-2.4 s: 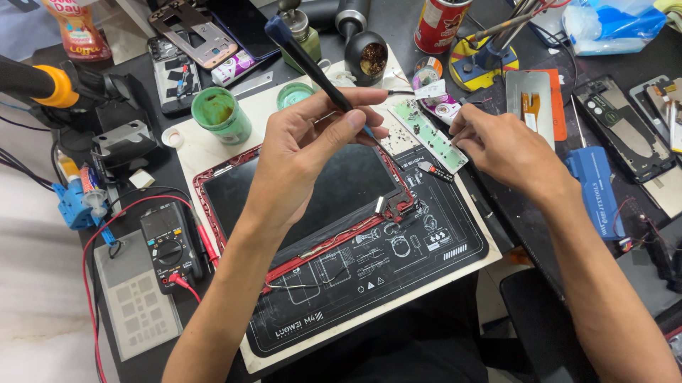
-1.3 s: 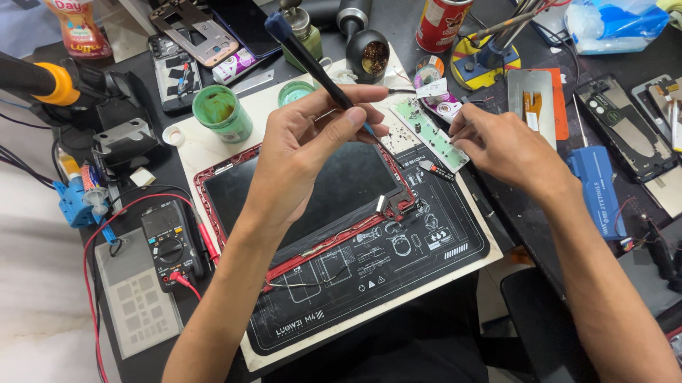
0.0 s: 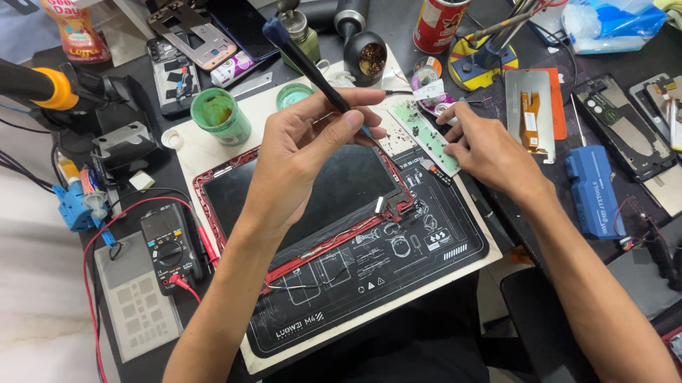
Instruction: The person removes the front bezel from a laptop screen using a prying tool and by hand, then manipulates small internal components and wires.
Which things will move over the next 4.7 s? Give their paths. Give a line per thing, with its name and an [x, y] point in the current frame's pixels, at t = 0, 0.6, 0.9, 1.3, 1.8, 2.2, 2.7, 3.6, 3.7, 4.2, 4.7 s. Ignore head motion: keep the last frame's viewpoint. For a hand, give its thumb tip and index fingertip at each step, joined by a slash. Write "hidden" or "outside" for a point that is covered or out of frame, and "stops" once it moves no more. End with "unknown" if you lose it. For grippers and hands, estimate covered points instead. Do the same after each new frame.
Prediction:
black and blue precision screwdriver: [330, 94] [329, 92] [329, 92] [329, 90] [329, 93] [328, 91] [327, 91] [224, 88] [214, 92] [217, 90] [220, 78]
left hand: [357, 117]/[378, 97] [355, 117]/[375, 95] [356, 117]/[377, 96] [356, 117]/[376, 95] [354, 117]/[375, 97] [354, 117]/[375, 98] [354, 115]/[375, 95] [184, 77]/[224, 80] [161, 80]/[205, 85] [185, 76]/[218, 79] [200, 71]/[221, 61]
right hand: [446, 146]/[446, 119] [456, 135]/[452, 130] [459, 138]/[452, 131] [448, 158]/[447, 146] [450, 156]/[446, 150] [451, 144]/[449, 143] [442, 154]/[453, 148] [447, 159]/[456, 151] [446, 160]/[457, 152] [442, 161]/[450, 152] [447, 152]/[449, 148]

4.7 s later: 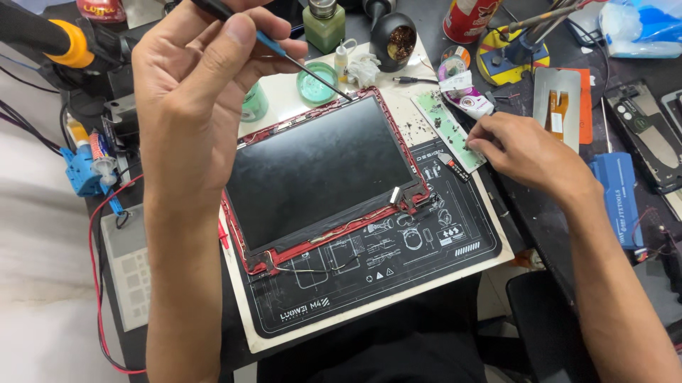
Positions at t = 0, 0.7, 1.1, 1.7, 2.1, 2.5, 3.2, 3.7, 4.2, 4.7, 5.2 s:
black and blue precision screwdriver: [259, 36] [264, 39] [264, 38] [319, 63] [446, 140] [445, 143] [223, 259] [224, 255] [235, 267] [234, 263] [201, 271]
left hand: [240, 26]/[261, 18] [244, 28]/[269, 19] [243, 26]/[268, 17] [331, 69]/[350, 46] [439, 170]/[451, 161] [430, 177]/[448, 157] [227, 283]/[236, 265] [237, 270]/[243, 257] [234, 285]/[252, 250] [261, 272]/[244, 247] [249, 272]/[237, 250]
right hand: [471, 144]/[473, 139] [480, 148]/[477, 142] [474, 149]/[473, 144] [494, 120]/[492, 108] [454, 154]/[461, 113] [437, 159]/[471, 107] [232, 278]/[207, 252] [226, 270]/[209, 244] [230, 292]/[215, 264] [210, 297]/[213, 263] [206, 279]/[204, 257]

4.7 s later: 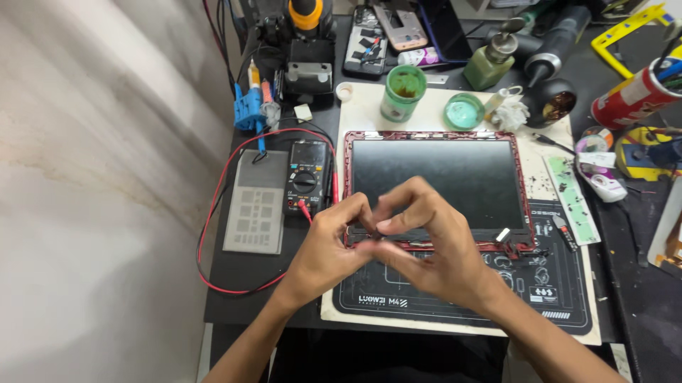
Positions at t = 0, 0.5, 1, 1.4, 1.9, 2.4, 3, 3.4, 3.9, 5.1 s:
black and blue precision screwdriver: [378, 231] [372, 223] [371, 225] [370, 227] [379, 225] [455, 207] outside outside outside [612, 194]
left hand: [386, 251]/[375, 223] [382, 245]/[378, 222] [378, 253]/[376, 231] [377, 250]/[373, 229] [379, 259]/[370, 232] [399, 247]/[392, 240] [563, 236]/[605, 214] [595, 223]/[621, 217] [593, 225]/[606, 223] [453, 246]/[463, 230]
right hand: [363, 249]/[386, 220] [369, 233]/[383, 212] [370, 241]/[386, 221] [363, 240]/[379, 219] [386, 244]/[393, 211] [467, 213]/[506, 176] outside outside outside [612, 197]/[676, 161]

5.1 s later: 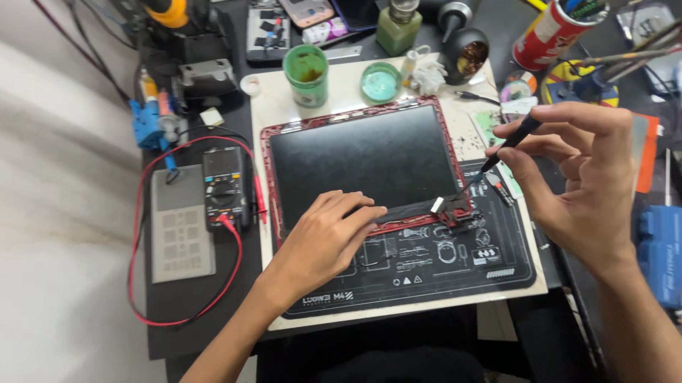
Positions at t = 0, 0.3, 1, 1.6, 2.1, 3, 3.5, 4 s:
black and blue precision screwdriver: [501, 151] [513, 146] [521, 136] [526, 136] [530, 143] [532, 160] [538, 155] [548, 145]
left hand: [372, 229]/[379, 210] [403, 233]/[408, 214] [412, 231]/[418, 211] unknown
right hand: [505, 152]/[550, 106] [515, 144]/[563, 104] [520, 138]/[568, 110] [528, 137]/[576, 105] [525, 137]/[586, 117] [534, 146]/[580, 139] [545, 142]/[590, 132] [536, 154]/[585, 132]

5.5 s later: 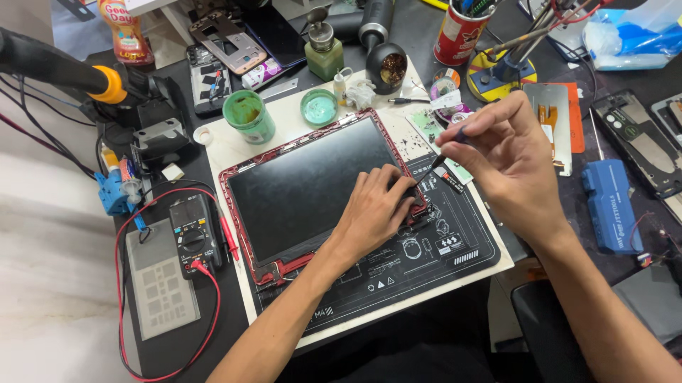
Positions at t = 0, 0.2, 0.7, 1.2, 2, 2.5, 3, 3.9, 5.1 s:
black and blue precision screwdriver: [444, 154] [438, 157] [439, 158] [432, 159] [439, 157] [555, 115] [564, 112] [559, 116] [556, 115]
left hand: [413, 202]/[412, 182] [413, 202]/[412, 183] [412, 202]/[411, 182] [411, 201]/[411, 182] [411, 197]/[409, 185] [412, 190]/[404, 188] [433, 183]/[431, 176] [433, 164]/[460, 149] [441, 160]/[462, 155]
right hand: [447, 148]/[470, 125] [445, 156]/[464, 132] [439, 155]/[460, 133] [441, 160]/[457, 140] [449, 156]/[468, 129] [568, 92]/[600, 74] [581, 93]/[613, 78] [575, 97]/[612, 76] [566, 97]/[602, 75]

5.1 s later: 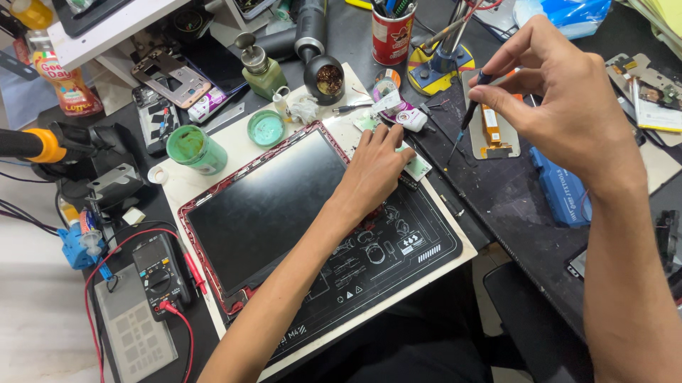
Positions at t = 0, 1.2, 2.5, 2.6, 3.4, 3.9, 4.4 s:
black and blue precision screwdriver: [470, 112] [471, 113] [463, 116] [448, 116] [189, 320] [167, 320] [145, 356]
left hand: [391, 164]/[410, 156] [387, 169]/[406, 156] [352, 196]/[363, 180] [329, 219]/[333, 202] [163, 316]/[167, 303] [169, 302]/[175, 291] [195, 312]/[218, 292]
right hand: [474, 93]/[502, 68] [475, 94]/[503, 69] [460, 98]/[487, 58] [448, 110]/[471, 63] [211, 313]/[190, 289] [192, 320]/[163, 304] [160, 366]/[146, 351]

